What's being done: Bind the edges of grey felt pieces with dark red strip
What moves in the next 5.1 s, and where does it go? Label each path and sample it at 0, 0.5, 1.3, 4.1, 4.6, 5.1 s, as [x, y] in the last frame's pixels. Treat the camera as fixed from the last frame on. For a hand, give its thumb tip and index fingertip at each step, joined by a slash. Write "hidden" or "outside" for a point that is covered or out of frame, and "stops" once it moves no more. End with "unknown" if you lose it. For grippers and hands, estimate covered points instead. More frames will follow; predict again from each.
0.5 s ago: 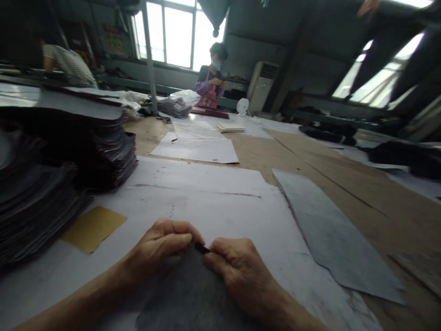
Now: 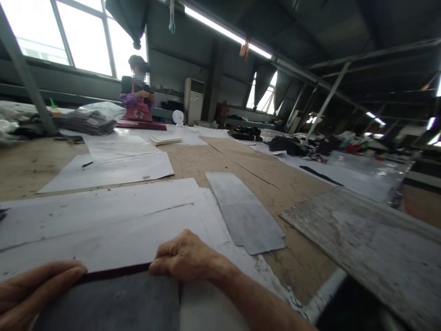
grey felt piece with dark red edge: [114, 306] [131, 289] [154, 253] [130, 238] stops
stack of flat grey felt pieces: [243, 210] [243, 210] [243, 210] [260, 220] [259, 240] [275, 246]
right hand: [152, 271]/[161, 274] [168, 232]/[173, 236] [184, 223]/[180, 223] [256, 171]/[257, 178] [252, 197]/[259, 204] [261, 184]/[261, 190]

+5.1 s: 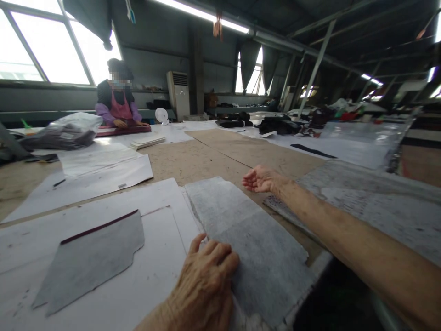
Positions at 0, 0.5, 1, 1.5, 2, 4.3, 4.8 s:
grey felt piece with dark red edge: hidden hidden hidden [232, 229] [234, 237] outside outside
stack of flat grey felt pieces: [248, 239] [227, 228] stops
left hand: [226, 290]/[237, 273] [199, 265]/[214, 247] [192, 254]/[200, 242] [196, 255]/[205, 246] [220, 284]/[221, 287] outside/[106, 306] [95, 313]/[114, 301]
right hand: [239, 173]/[241, 179] outside/[250, 302] [270, 307]/[273, 310] [281, 272]/[279, 279] [269, 294]/[260, 288] outside [142, 275]/[128, 265]

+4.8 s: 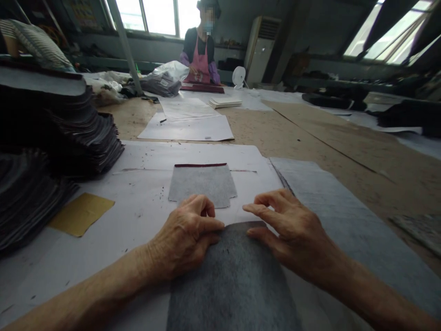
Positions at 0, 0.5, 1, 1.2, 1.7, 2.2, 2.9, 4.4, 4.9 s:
grey felt piece with dark red edge: [229, 280] [232, 275] [233, 274] [235, 273] [235, 269] [237, 269] [220, 278] [202, 276] [200, 277]
left hand: [215, 232]/[229, 232] [210, 229]/[229, 231] [218, 238]/[226, 237] [214, 233]/[227, 234] [216, 235]/[228, 236] [217, 234]/[233, 233] [221, 238]/[226, 236] [173, 231]/[189, 234] [181, 240]/[188, 241]
right hand: [253, 225]/[244, 211] [261, 227]/[245, 224] [261, 238]/[245, 229] [269, 235]/[253, 229] [277, 233]/[260, 232] [278, 230]/[260, 219] [245, 236]/[231, 231] [220, 239]/[205, 231] [207, 239]/[197, 235]

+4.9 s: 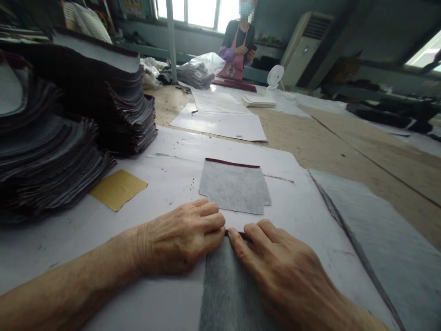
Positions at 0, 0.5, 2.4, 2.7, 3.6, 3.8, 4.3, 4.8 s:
grey felt piece with dark red edge: [236, 290] [236, 281] [237, 236] [248, 243] [233, 184] [232, 182] [233, 184] [241, 187]
left hand: [216, 242]/[219, 244] [191, 242]/[192, 255] [221, 213]/[216, 218] [220, 192]/[212, 203] [216, 151]/[217, 155] [216, 149]/[217, 153] [215, 152]/[217, 153] [224, 157]/[223, 141]
right hand: [247, 249]/[230, 239] [245, 246]/[223, 225] unknown

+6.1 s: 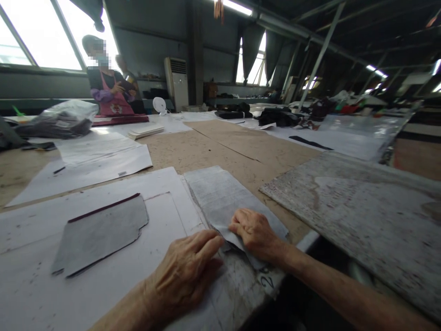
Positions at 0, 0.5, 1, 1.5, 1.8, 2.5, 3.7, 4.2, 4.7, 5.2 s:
grey felt piece with dark red back: [231, 202] [213, 221] [187, 247] [150, 284] outside [121, 326] [128, 311] [131, 317] outside outside
left hand: [216, 261]/[226, 245] [220, 267]/[229, 249] [218, 262]/[218, 226] [122, 259]/[132, 258] [98, 294]/[112, 284] [85, 298]/[115, 287] [87, 299]/[116, 289] [91, 300]/[121, 288] [83, 296]/[106, 283] [62, 318]/[93, 296]

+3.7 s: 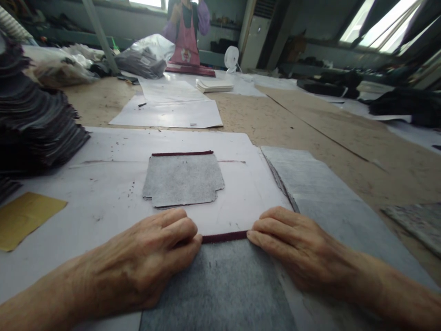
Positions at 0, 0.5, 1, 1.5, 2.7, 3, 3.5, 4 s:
grey felt piece with dark red back: [220, 290] [222, 297] [186, 305] [187, 312] [179, 291] [177, 291] [176, 295] [175, 300]
left hand: [179, 249]/[202, 252] [180, 250]/[205, 252] [174, 243]/[194, 240] [158, 256]/[182, 247] [132, 302]/[150, 288] [133, 303]/[164, 272] [134, 304]/[160, 279] [134, 299]/[158, 279]
right hand: [267, 244]/[248, 242] [276, 216]/[257, 213] [222, 254]/[201, 251] [217, 254]/[193, 241] [197, 249]/[161, 237] [194, 249]/[158, 238] [195, 249]/[153, 234] [195, 260]/[163, 245]

